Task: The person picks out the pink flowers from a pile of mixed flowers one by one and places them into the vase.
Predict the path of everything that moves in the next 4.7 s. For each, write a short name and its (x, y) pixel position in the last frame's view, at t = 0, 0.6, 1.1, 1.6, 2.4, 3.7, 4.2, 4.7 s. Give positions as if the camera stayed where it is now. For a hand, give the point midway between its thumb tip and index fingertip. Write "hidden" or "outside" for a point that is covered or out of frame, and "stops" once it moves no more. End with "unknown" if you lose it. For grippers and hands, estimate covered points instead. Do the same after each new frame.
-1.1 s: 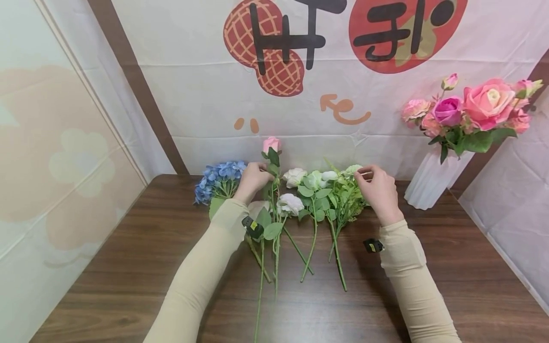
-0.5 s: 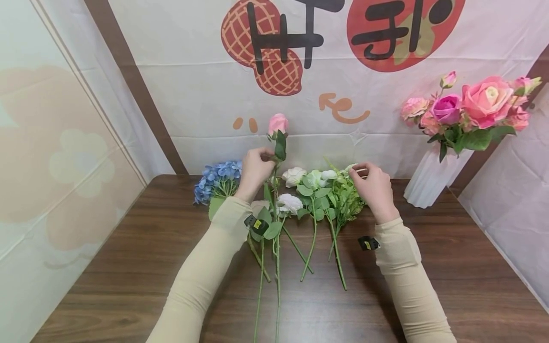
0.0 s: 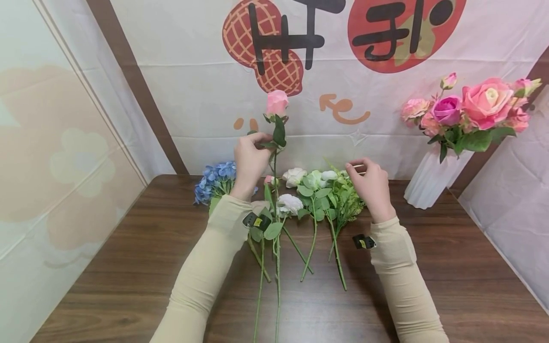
pink rose with leafy stem: (278, 126) (264, 118) (271, 131) (274, 139) (280, 146) (307, 141) (347, 122) (385, 110)
left hand: (265, 141) (257, 131) (268, 142) (275, 151) (283, 151) (261, 153) (235, 158) (214, 165)
right hand: (335, 163) (330, 157) (321, 156) (310, 155) (297, 166) (320, 154) (358, 136) (392, 125)

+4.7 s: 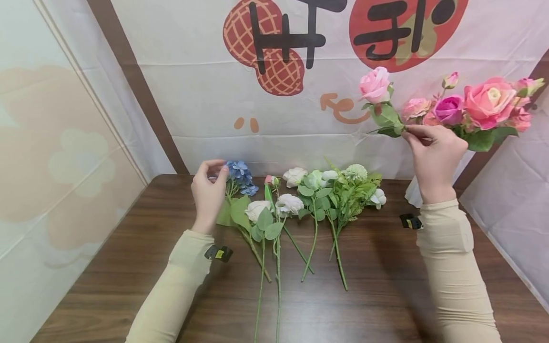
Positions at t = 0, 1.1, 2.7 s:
pink rose with leafy stem: (386, 110) (483, 76) (543, 84)
left hand: (214, 164) (192, 175) (174, 175)
right hand: (394, 124) (464, 97) (540, 98)

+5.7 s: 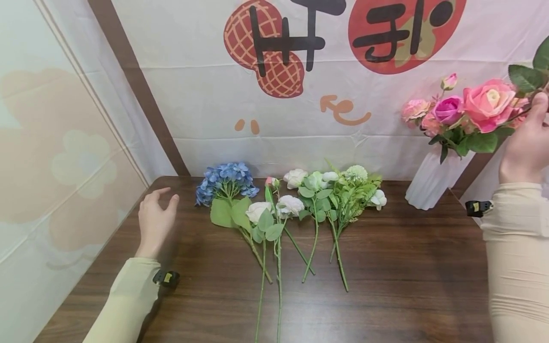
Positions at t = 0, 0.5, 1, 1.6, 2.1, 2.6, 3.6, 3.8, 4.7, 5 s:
pink rose with leafy stem: (536, 84) (526, 89) (531, 100) (531, 98) (524, 96) (524, 97) (526, 101) (525, 103) (518, 109) (518, 109)
left hand: (162, 191) (161, 192) (161, 191) (162, 191) (169, 185) (183, 178) (216, 172) (226, 175) (252, 183) (254, 189)
right hand: (528, 90) (494, 106) (487, 109) (503, 102) (504, 98) (487, 125) (481, 133) (480, 132) (483, 139) (461, 154)

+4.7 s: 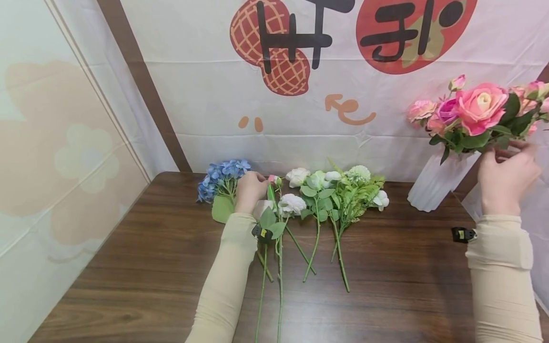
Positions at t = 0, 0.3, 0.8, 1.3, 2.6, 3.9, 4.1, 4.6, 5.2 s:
pink tulip: (274, 194) (274, 194) (276, 195) (277, 195) (282, 187) (270, 152) (268, 149) (267, 144) (279, 147)
left hand: (255, 181) (257, 187) (260, 195) (264, 199) (269, 191) (260, 150) (258, 146) (257, 141) (269, 145)
right hand: (489, 142) (467, 156) (410, 165) (365, 168) (351, 171) (345, 171) (343, 170) (328, 165) (306, 165)

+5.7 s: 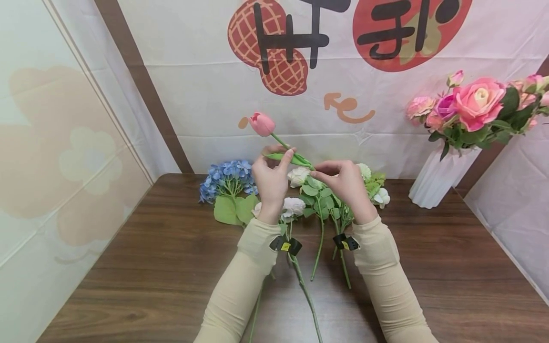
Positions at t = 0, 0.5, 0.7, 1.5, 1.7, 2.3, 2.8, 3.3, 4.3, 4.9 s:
pink tulip: (291, 151) (297, 153) (299, 152) (360, 136) (381, 135) (449, 124) (511, 107) (538, 89) (535, 92) (539, 103)
left hand: (280, 149) (284, 150) (281, 147) (241, 152) (238, 154) (226, 162) (216, 170) (202, 176) (182, 182) (180, 182)
right hand: (299, 171) (305, 170) (310, 167) (366, 152) (379, 149) (434, 137) (480, 123) (508, 102) (503, 97) (515, 102)

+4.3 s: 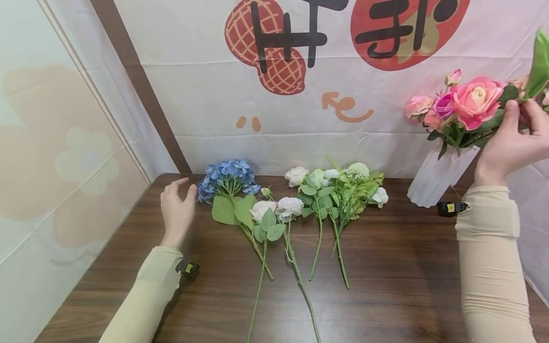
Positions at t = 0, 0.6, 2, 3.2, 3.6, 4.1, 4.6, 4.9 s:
pink tulip: (534, 91) (537, 102) (520, 119) (526, 120) (522, 118) (517, 115) (509, 116) (506, 118)
left hand: (180, 182) (177, 183) (176, 183) (167, 188) stops
right hand: (502, 96) (513, 101) (487, 124) (499, 113) (499, 111) (480, 122) (468, 135) (467, 139)

